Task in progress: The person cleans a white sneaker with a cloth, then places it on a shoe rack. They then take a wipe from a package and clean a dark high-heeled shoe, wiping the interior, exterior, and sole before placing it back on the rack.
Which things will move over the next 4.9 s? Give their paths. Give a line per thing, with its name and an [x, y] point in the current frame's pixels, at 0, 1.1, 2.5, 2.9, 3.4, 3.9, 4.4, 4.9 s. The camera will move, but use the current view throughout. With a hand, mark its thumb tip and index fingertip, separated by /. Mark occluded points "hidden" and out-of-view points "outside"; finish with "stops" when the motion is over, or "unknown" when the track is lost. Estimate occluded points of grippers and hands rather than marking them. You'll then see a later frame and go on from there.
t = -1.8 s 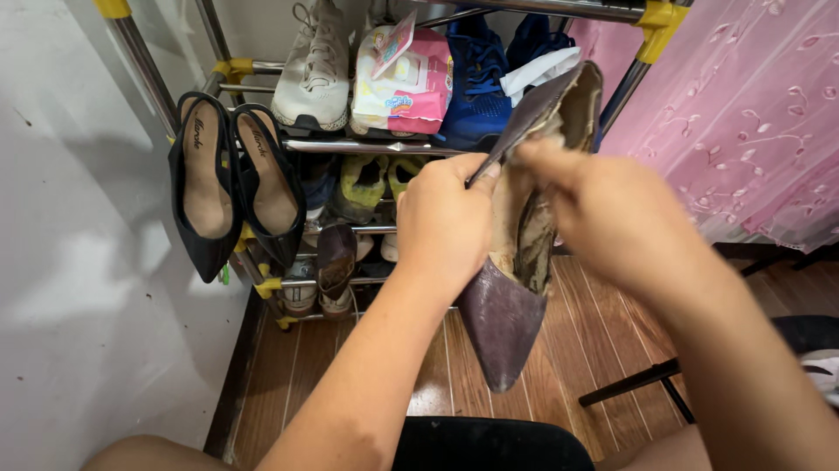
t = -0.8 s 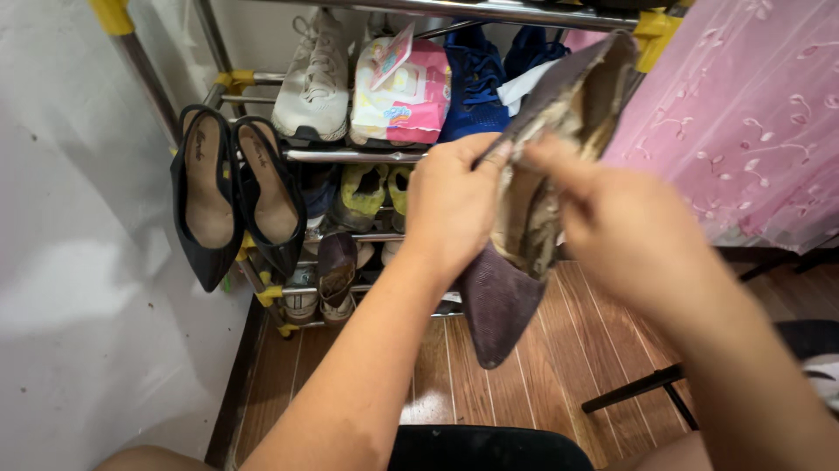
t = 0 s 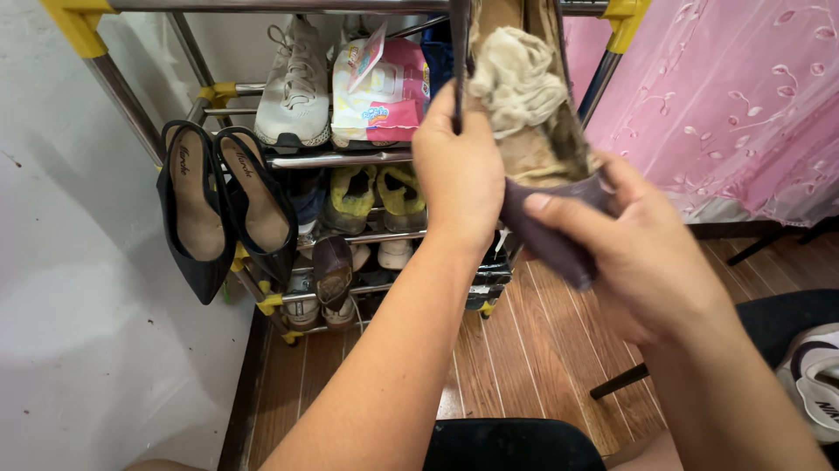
dark purple high-heeled shoe: [527, 124] [540, 163] [525, 230] [517, 205] [533, 201] [537, 182] [545, 187] [533, 176]
crumpled soiled beige wipe: [516, 81] [551, 104] [552, 227] [530, 168] [543, 155] [540, 129] [527, 165] [536, 177]
left hand: [479, 83]/[483, 71] [565, 57]/[532, 82] [517, 244]/[512, 228] [523, 216]/[521, 206] [530, 208]/[538, 193] [521, 195]/[519, 189] [524, 193]/[527, 173] [520, 183]/[513, 172]
right hand: [545, 204]/[550, 155] [561, 214]/[555, 160] [612, 215]/[555, 159] [577, 175]/[561, 132] [557, 206]/[528, 162] [565, 162]/[538, 113] [557, 159]/[536, 156] [554, 194]/[541, 174]

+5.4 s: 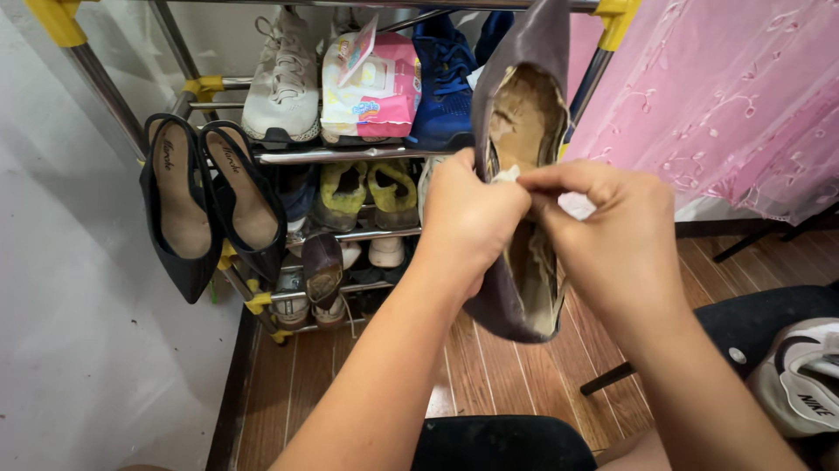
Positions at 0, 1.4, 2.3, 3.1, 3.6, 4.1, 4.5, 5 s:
dark purple high-heeled shoe: [522, 167] [515, 147] [539, 174] [543, 167] [508, 169] [481, 236] [477, 246] [462, 235]
crumpled soiled beige wipe: [514, 178] hidden [539, 129] [545, 117] [505, 171] [465, 182] [474, 176] [451, 191]
left hand: [521, 190]/[522, 168] [484, 103]/[491, 141] [525, 160]/[516, 162] [530, 186]/[510, 169] [493, 182]/[473, 176] [464, 220]/[452, 219] [463, 233]/[455, 232] [443, 216]/[441, 219]
right hand: [543, 201]/[530, 176] [508, 206]/[504, 190] [559, 147]/[557, 146] [551, 134]/[559, 131] [514, 190]/[516, 182] [479, 195]/[488, 191] [485, 186]/[495, 192] [466, 209]/[470, 197]

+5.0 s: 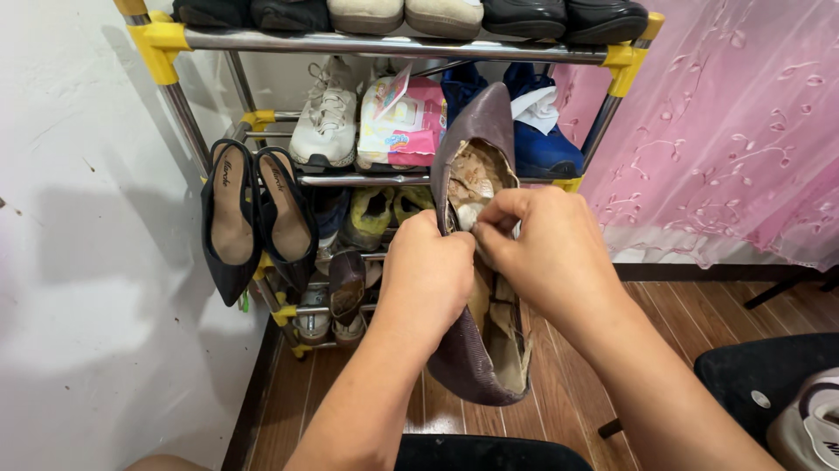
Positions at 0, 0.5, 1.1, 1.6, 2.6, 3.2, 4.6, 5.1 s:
dark purple high-heeled shoe: [480, 251] [507, 207] [453, 176] [451, 174] [480, 182] [477, 213] [514, 192] [465, 203]
crumpled soiled beige wipe: [472, 213] [504, 148] [505, 196] [604, 120] [472, 154] [468, 192] [513, 137] [457, 154]
left hand: [465, 234]/[462, 237] [485, 198]/[480, 201] [456, 164]/[460, 166] [461, 177]/[462, 162] [471, 142]/[486, 176] [482, 166]/[425, 153] [481, 133]/[449, 178] [496, 194]/[459, 158]
right hand: [484, 229]/[488, 219] [509, 160]/[517, 158] [526, 188]/[516, 183] [629, 120]/[615, 99] [494, 173]/[482, 145] [494, 232]/[481, 234] [535, 209]/[526, 201] [482, 246]/[478, 215]

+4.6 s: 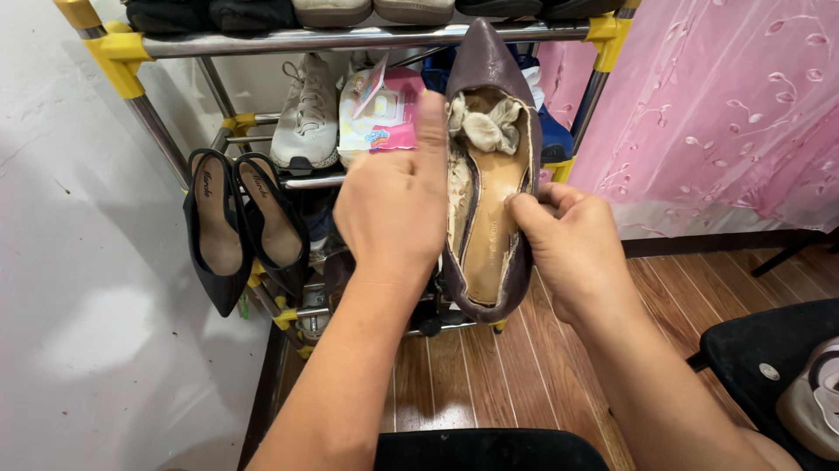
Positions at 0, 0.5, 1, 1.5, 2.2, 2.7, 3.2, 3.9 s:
dark purple high-heeled shoe: [489, 183] [440, 198] [415, 202] [402, 178] [374, 148] [330, 118] [383, 136] [444, 174]
crumpled soiled beige wipe: [482, 126] [427, 148] [392, 139] [357, 119] [302, 87] [261, 110] [331, 148] hidden
clean white wet wipe: [531, 84] [531, 84] [531, 84] [471, 90] [526, 185] [437, 158] [444, 130] [458, 188]
left hand: [445, 125]/[420, 174] [469, 187]/[433, 151] [428, 167]/[413, 136] [404, 155]/[418, 126] [353, 97]/[331, 68] [329, 90]/[262, 106] [378, 103]/[339, 127] [427, 187]/[403, 147]
right hand: [511, 200]/[503, 192] [457, 243]/[454, 211] [534, 105]/[535, 96] [510, 91]/[518, 81] [609, 138]/[591, 147] [572, 119]/[541, 114] [466, 161]/[485, 98] [527, 179]/[539, 147]

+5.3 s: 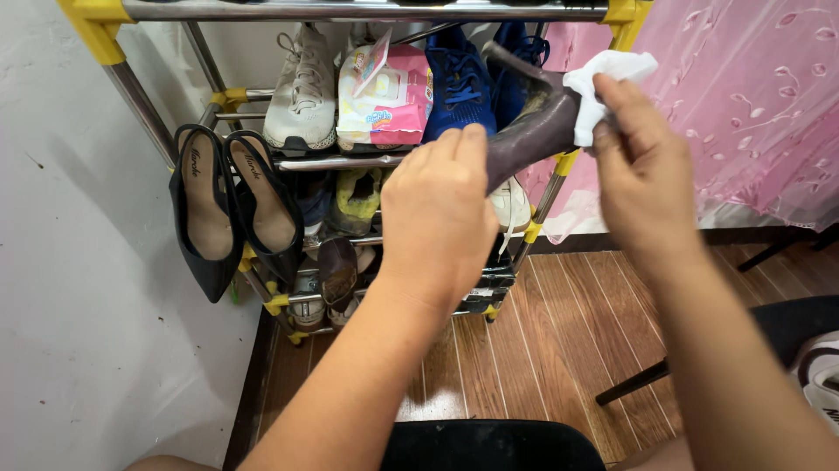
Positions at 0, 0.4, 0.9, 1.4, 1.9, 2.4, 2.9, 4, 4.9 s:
dark purple high-heeled shoe: [505, 150] [511, 149] [528, 141] [516, 143] [499, 169] [509, 164] [531, 158] [546, 163] [465, 230]
clean white wet wipe: [603, 89] [534, 118] [554, 112] [631, 74] [614, 102] [632, 89] [650, 99] [671, 90] [543, 178]
left hand: [474, 191]/[476, 141] [488, 186]/[481, 123] [499, 167]/[500, 109] [503, 169]/[489, 103] [485, 192]/[483, 144] [490, 189]/[491, 138] [507, 193]/[507, 130] [518, 192]/[527, 134] [464, 246]/[462, 211]
right hand: [605, 125]/[605, 73] [538, 180]/[513, 137] [550, 183]/[531, 130] [612, 130]/[620, 64] [607, 148]/[598, 87] [622, 121]/[626, 87] [650, 108]/[644, 102] [678, 96]/[676, 82] [558, 214]/[547, 188]

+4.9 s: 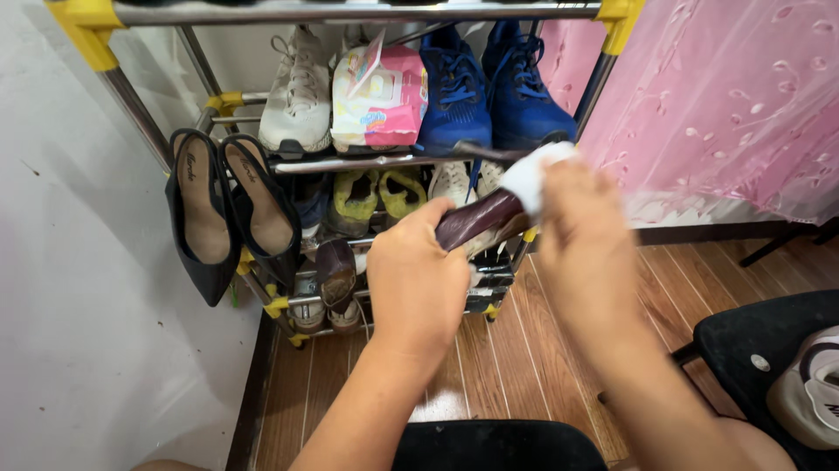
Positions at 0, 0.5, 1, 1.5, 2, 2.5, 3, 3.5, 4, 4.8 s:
dark purple high-heeled shoe: [459, 226] [467, 220] [463, 188] [442, 184] [440, 179] [481, 190] [503, 184] [537, 159] [550, 176] [491, 166]
clean white wet wipe: [537, 173] [571, 172] [550, 136] [488, 173] [477, 158] [552, 130] [596, 104] [632, 73] [607, 116] [608, 123]
left hand: [457, 243]/[456, 207] [446, 244]/[444, 191] [445, 217]/[451, 176] [427, 210]/[429, 160] [435, 210]/[431, 166] [457, 218]/[451, 165] [481, 217]/[475, 155] [508, 202]/[514, 117] [514, 202]/[534, 134] [467, 189]/[477, 125]
right hand: [553, 209]/[541, 182] [589, 168]/[581, 140] [575, 159]/[562, 115] [523, 204]/[505, 137] [491, 202]/[503, 130] [569, 128]/[578, 91] [621, 113]/[631, 90] [671, 86]/[685, 45] [650, 119]/[658, 81] [630, 133]/[644, 88]

